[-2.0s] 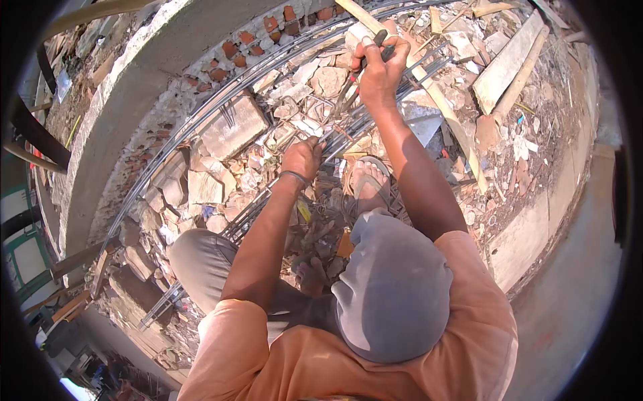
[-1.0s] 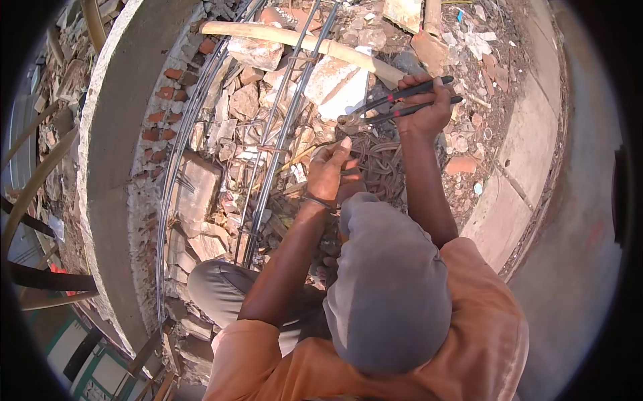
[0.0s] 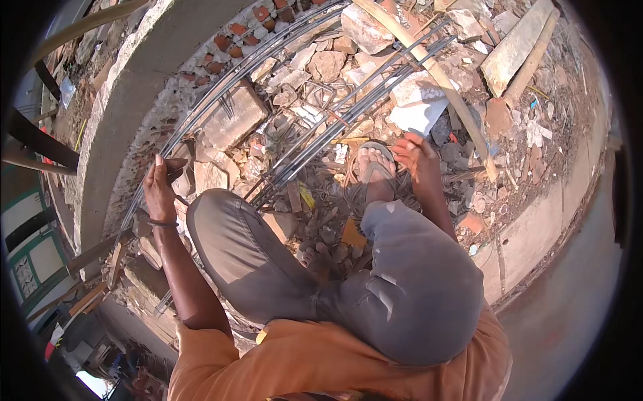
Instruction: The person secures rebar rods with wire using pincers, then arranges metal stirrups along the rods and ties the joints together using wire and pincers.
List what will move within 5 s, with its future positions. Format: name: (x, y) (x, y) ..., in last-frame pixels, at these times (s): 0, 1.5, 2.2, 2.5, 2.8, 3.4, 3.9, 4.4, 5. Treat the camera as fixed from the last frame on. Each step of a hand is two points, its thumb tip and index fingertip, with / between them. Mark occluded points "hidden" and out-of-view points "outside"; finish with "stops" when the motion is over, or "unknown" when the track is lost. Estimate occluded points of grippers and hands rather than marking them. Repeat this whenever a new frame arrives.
steel rebar rods with stirrups: (296, 155) (296, 155) (331, 122) (339, 118) (336, 118) (329, 136) stops
short thin tie wire: hidden hidden hidden hidden hidden (401, 64) (395, 71) (362, 79) (383, 63)
left hand: (157, 156)/(178, 161) (149, 254)/(152, 248) (382, 64)/(372, 57) (387, 65)/(386, 58) (389, 65)/(386, 56) (388, 44)/(396, 51) (367, 67)/(377, 69) (316, 68)/(330, 68) (346, 50)/(350, 50)
right hand: (410, 145)/(407, 135) (374, 108)/(370, 104) (448, 66)/(448, 59) (440, 57)/(436, 53) (438, 55)/(438, 48) (418, 74)/(408, 70) (413, 70)/(410, 63) (380, 64)/(378, 71) (419, 60)/(414, 60)

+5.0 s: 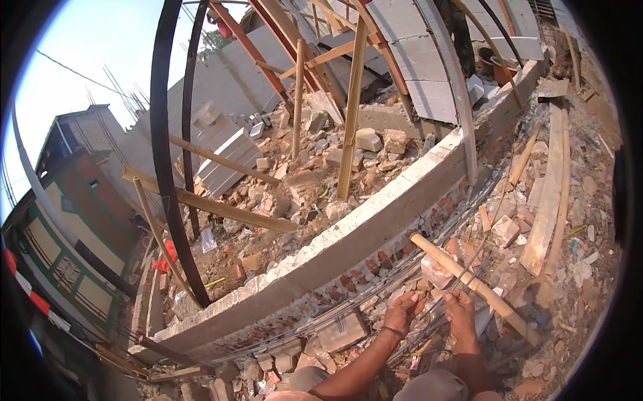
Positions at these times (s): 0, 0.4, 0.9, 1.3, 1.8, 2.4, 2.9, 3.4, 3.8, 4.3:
steel rebar rods with stirrups: (407, 346) (407, 346) (407, 346) (407, 346) (388, 349) (391, 353) (388, 362) stops
short thin tie wire: (432, 301) (452, 291) (446, 300) (445, 288) (440, 275) (443, 276) (445, 279) (448, 281) stops
left hand: (413, 296)/(417, 295) (418, 304)/(411, 294) (437, 308)/(436, 300) (434, 300)/(426, 293) (435, 290)/(434, 287) (443, 284)/(443, 281) (454, 287)/(458, 282) (447, 286)/(446, 287) (441, 282)/(441, 286) (441, 286)/(440, 290)
right hand: (449, 295)/(448, 295) (460, 291)/(459, 295) (455, 293)/(453, 296) (459, 280)/(460, 279) (442, 259)/(445, 256) (441, 268)/(442, 267) (447, 276)/(445, 274) (444, 278)/(443, 280) (446, 283)/(447, 280) (451, 284)/(451, 282)

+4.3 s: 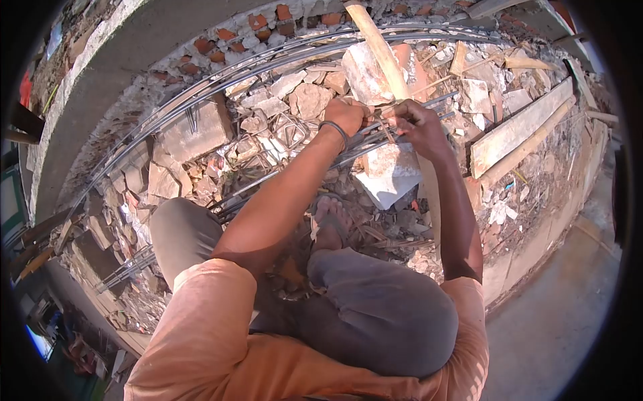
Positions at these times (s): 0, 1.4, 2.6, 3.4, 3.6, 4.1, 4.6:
left hand: (371, 109)/(367, 114) (362, 115)/(363, 113) (379, 124)/(376, 122) (385, 124)/(382, 118) (383, 124)/(379, 120) stops
right hand: (392, 120)/(393, 116) (386, 123)/(389, 119) (388, 120)/(391, 122) (385, 116)/(388, 114) (381, 110)/(385, 108) (383, 102)/(389, 103) (395, 114)/(400, 114)

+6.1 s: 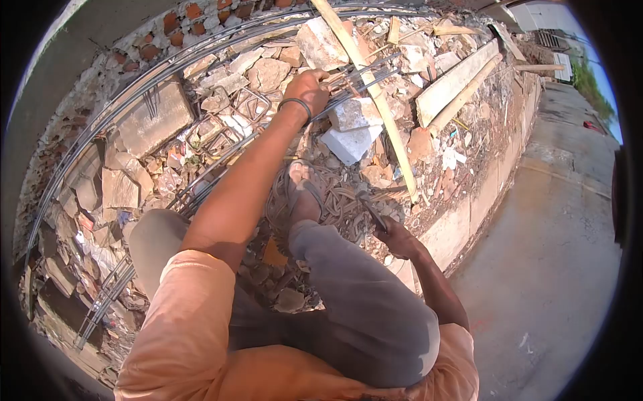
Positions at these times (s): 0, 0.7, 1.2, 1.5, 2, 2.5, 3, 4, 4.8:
black pincers with red bands: (376, 218) (377, 48) (378, 56) (374, 58) (379, 62) (374, 30) (349, 32) (372, 33) (367, 50)
steel rebar rods with stirrups: (221, 168) (210, 188) (212, 187) (214, 188) (227, 172) (227, 172) (227, 172) (227, 172) (213, 184)
left hand: (330, 90)/(327, 81) (300, 105)/(306, 96) (298, 107)/(306, 95) (297, 106)/(305, 96) (354, 84)/(341, 55) (370, 68)/(367, 56) (355, 62)/(356, 46) (378, 57)/(371, 53) (331, 89)/(323, 90)
right hand: (376, 235)/(376, 227) (385, 43)/(359, 25) (395, 52)/(368, 34) (388, 48)/(376, 40) (390, 78)/(397, 65) outside (364, 4)/(330, 13) (406, 4)/outside (401, 8)/(389, 7)

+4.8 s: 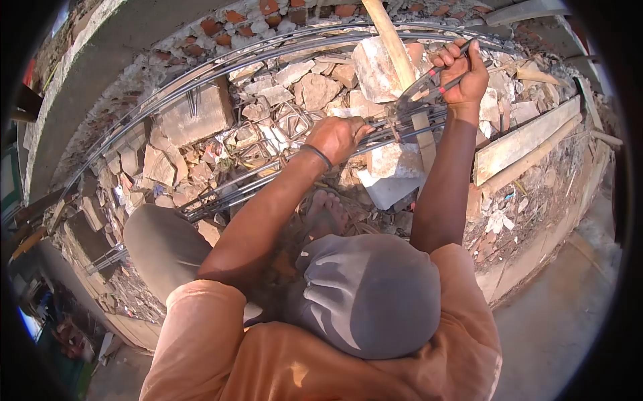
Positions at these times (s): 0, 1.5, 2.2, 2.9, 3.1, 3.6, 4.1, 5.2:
black pincers with red bands: (426, 88) (436, 86) (423, 69) (425, 65) (433, 65) (423, 64) (430, 72) (422, 72)
steel rebar rods with stirrups: (246, 183) (280, 174) stops
left hand: (369, 130)/(362, 127) (444, 95)/(435, 103) (437, 106)/(433, 88) (432, 87)/(415, 82) (435, 80)/(422, 79) (431, 85)/(421, 69) (442, 91)/(424, 68) (438, 76)/(432, 81)
right hand: (473, 43)/(457, 40) (482, 51)/(464, 57) (415, 22)/(416, 30) (431, 29)/(422, 32) (434, 25)/(434, 29) (429, 13)/(427, 18) (459, 25)/(437, 26) (441, 11)/(423, 6)

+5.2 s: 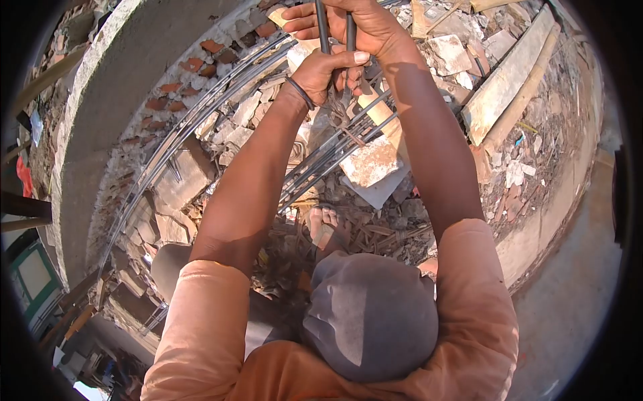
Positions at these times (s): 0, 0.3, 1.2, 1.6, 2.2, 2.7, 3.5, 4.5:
black pincers with red bands: (339, 62) (340, 64) (345, 70) (340, 64) (427, 192) (379, 223) hidden hidden
steel rebar rods with stirrups: (281, 198) (281, 198) (281, 198) (281, 198) (281, 198) (281, 198) (218, 244) (209, 255)
left hand: (361, 55)/(361, 63) (352, 54)/(341, 60) (371, 70)/(374, 59) (366, 68)/(367, 72) (260, 133)/(249, 105) (178, 221)/(168, 199) (135, 313)/(127, 313) (161, 305)/(162, 291)
right hand: outside (303, 1)/(299, 11) outside/(318, 1) outside (479, 138)/(464, 129) (381, 226)/(396, 220) (248, 253)/(212, 238) (239, 246)/(212, 241)

